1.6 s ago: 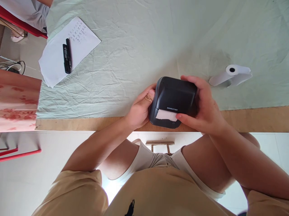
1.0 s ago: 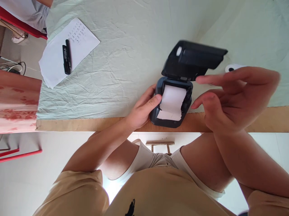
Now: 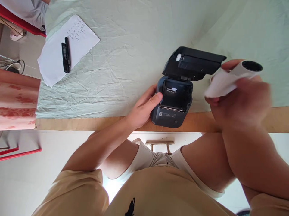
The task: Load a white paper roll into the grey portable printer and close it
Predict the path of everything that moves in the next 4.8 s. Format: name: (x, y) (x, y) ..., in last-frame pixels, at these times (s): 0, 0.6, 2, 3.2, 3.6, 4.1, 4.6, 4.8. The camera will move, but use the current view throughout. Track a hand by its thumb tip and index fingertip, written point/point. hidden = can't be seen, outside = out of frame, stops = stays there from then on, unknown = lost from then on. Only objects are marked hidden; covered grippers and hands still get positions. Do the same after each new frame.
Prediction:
thin white paper roll with wide black core: (235, 77) (201, 88) (200, 97) stops
thick white paper roll with narrow core: (230, 74) (230, 74) (210, 101) (175, 104) (174, 115) (172, 118) stops
left hand: (166, 86)/(169, 93) (166, 86)/(170, 91) (165, 87)/(170, 89) (171, 121)/(162, 76) (173, 121)/(162, 76) (171, 106)/(170, 92) (164, 102)/(171, 93) (167, 102)/(171, 92)
right hand: (225, 75)/(217, 72) (190, 96)/(195, 81) (202, 96)/(192, 84) (197, 97)/(209, 67) (193, 100)/(185, 96) (177, 101)/(182, 84) (179, 103)/(183, 87) (180, 102)/(182, 86)

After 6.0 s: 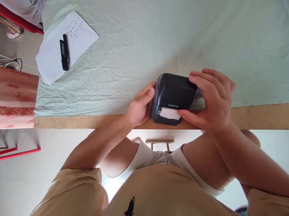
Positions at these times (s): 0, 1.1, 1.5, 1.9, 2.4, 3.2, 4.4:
thin white paper roll with wide black core: (199, 93) (199, 93) (199, 93) (199, 93) (199, 87) (224, 86) (174, 99)
thick white paper roll with narrow core: (170, 113) (177, 100) (213, 82) (230, 73) stops
left hand: (166, 86)/(163, 91) (162, 94)/(168, 85) (162, 94)/(164, 80) (164, 93)/(165, 80) (164, 93)/(165, 80) (164, 94)/(166, 80) (168, 118)/(167, 80)
right hand: (171, 108)/(186, 77) (182, 100)/(174, 93) unknown

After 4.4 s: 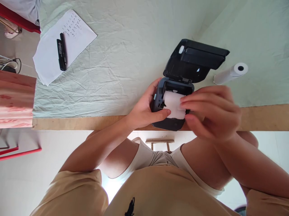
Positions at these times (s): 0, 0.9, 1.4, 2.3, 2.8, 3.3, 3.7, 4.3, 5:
thin white paper roll with wide black core: (174, 102) (173, 115) (171, 118) (169, 114) (171, 111) (174, 96) (177, 98) (213, 92) (199, 91)
left hand: (168, 120)/(168, 80) (168, 124)/(167, 81) (170, 105)/(169, 93) (164, 82)/(165, 95) (166, 88)/(168, 92) (169, 93)/(169, 94) (169, 94)/(169, 96) (167, 91)/(167, 95) (166, 91)/(168, 94)
right hand: (184, 110)/(181, 107) (187, 109)/(181, 90) (178, 109)/(179, 82) (174, 111)/(184, 76) (186, 105)/(195, 79) (186, 89)/(176, 93) (181, 101)/(172, 95) (192, 98)/(197, 93) (216, 84)/(234, 59)

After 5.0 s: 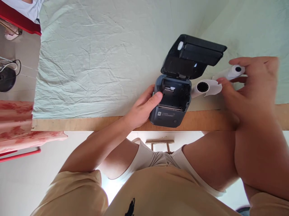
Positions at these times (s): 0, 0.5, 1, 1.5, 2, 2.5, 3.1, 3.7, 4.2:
thick white paper roll with narrow core: (233, 73) (229, 77) (210, 94) (175, 97) (173, 103) (172, 115) (171, 116) (170, 115) (169, 113)
left hand: (166, 91)/(168, 94) (167, 90)/(169, 94) (166, 89)/(167, 95) (164, 88)/(169, 91) (174, 112)/(164, 76) (172, 116)/(162, 74) (169, 102)/(169, 88) (166, 88)/(164, 90) (164, 82)/(164, 89)
right hand: (215, 84)/(232, 60) (206, 89)/(220, 62) (189, 102)/(193, 87) (178, 98)/(172, 104) (195, 101)/(197, 82) (206, 101)/(191, 84) (175, 101)/(179, 80) (182, 104)/(182, 80) (172, 109)/(182, 80)

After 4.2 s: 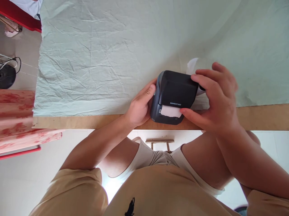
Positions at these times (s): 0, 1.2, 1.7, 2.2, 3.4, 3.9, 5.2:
thin white paper roll with wide black core: (201, 89) (201, 89) (201, 89) (201, 89) (203, 88) (214, 85) (176, 105)
thick white paper roll with narrow core: (171, 112) hidden (251, 66) (238, 68) stops
left hand: (165, 80)/(166, 87) (169, 86)/(173, 90) (167, 87)/(170, 88) (167, 89)/(165, 83) (166, 89)/(168, 82) (166, 90)/(168, 82) (171, 120)/(165, 72)

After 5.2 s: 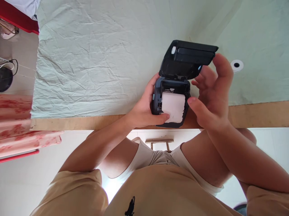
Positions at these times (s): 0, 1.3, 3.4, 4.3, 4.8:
thin white paper roll with wide black core: (173, 104) (168, 111) (243, 73) (202, 86) (202, 86)
thick white paper roll with narrow core: (236, 66) (236, 66) (236, 66) (236, 66) (225, 75)
left hand: (169, 120)/(163, 73) (161, 78)/(166, 92) (166, 83)/(164, 95) stops
right hand: (190, 99)/(207, 56) (171, 110)/(179, 75) (227, 79)/(214, 69) (216, 76)/(234, 54) (208, 85)/(215, 63)

